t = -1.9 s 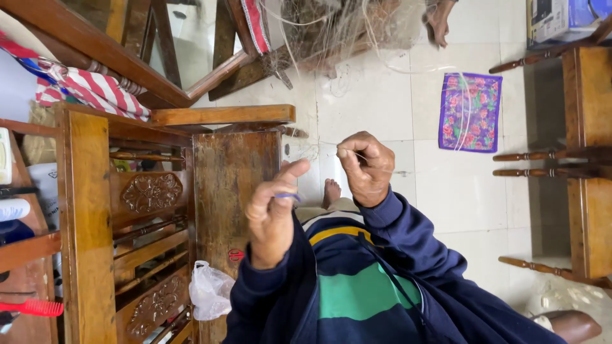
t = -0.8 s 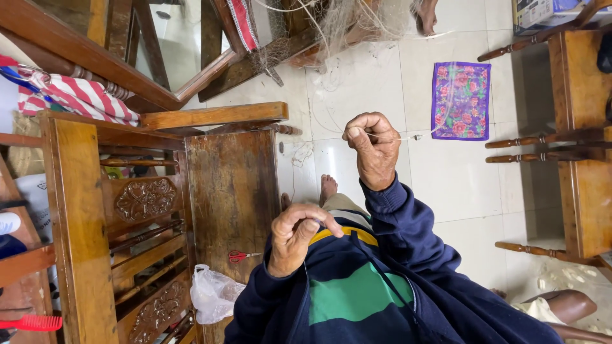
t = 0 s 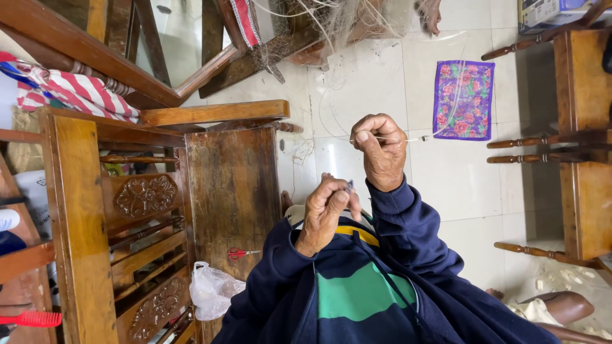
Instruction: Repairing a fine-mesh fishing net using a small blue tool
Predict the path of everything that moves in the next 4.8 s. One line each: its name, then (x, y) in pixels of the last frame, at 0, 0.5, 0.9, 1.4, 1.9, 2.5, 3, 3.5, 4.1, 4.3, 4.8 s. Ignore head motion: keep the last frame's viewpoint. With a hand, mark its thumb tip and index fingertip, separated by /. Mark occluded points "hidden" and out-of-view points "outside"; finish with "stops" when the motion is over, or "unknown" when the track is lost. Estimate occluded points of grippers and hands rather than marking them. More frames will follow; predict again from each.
small blue netting needle: (348, 188) (366, 195) (345, 156) (347, 134) (364, 122) (365, 125) (365, 127) (376, 137) (371, 153) (371, 157) (361, 160)
left hand: (344, 193)/(354, 194) (359, 199)/(367, 200) (331, 169)/(343, 165) (331, 148)/(335, 136) (350, 130)/(351, 124) (351, 130)/(349, 128) (338, 125)/(342, 125) (341, 121)/(344, 124) (349, 126)/(352, 128) (352, 131)/(353, 128) (358, 144)/(360, 124)
right hand: (359, 131)/(360, 131) (353, 130)/(353, 132) (354, 128)/(355, 130) (354, 131)/(356, 132) (357, 132)/(357, 131) (363, 133)/(358, 130) (374, 129)/(372, 126) (368, 136)/(367, 131) (369, 141)/(356, 137) (368, 143)/(356, 138) (360, 156)/(349, 135)

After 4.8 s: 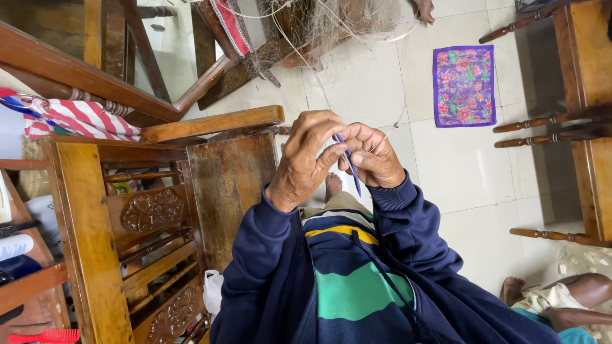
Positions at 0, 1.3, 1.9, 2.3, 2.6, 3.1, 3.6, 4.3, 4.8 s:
small blue netting needle: (349, 162) (346, 182) (346, 184) (343, 183) (311, 182) (281, 159) (311, 183) (342, 196) (353, 215)
left hand: (344, 146)/(345, 126) (364, 182)/(361, 153) (361, 179)/(353, 165) (356, 179)/(348, 169) (320, 189)/(331, 169) (286, 157)/(297, 137) (327, 190)/(325, 166) (361, 210)/(362, 185) (368, 214)/(376, 206)
right hand: (352, 156)/(340, 137) (361, 131)/(348, 119) (348, 146)/(338, 135) (336, 152)/(334, 146) (337, 143)/(340, 146) (327, 135)/(330, 140) (324, 136)/(325, 139) (342, 132)/(335, 130) (344, 127)/(335, 125)

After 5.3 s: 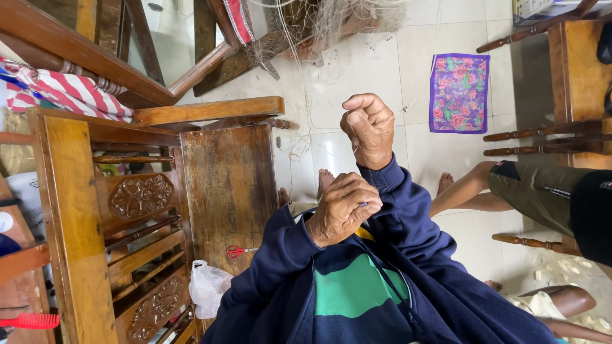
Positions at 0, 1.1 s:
fine-mesh fishing net with white cord: (352, 112) (389, 90)
right hand: (350, 115)/(347, 107) (415, 126)/(406, 123)

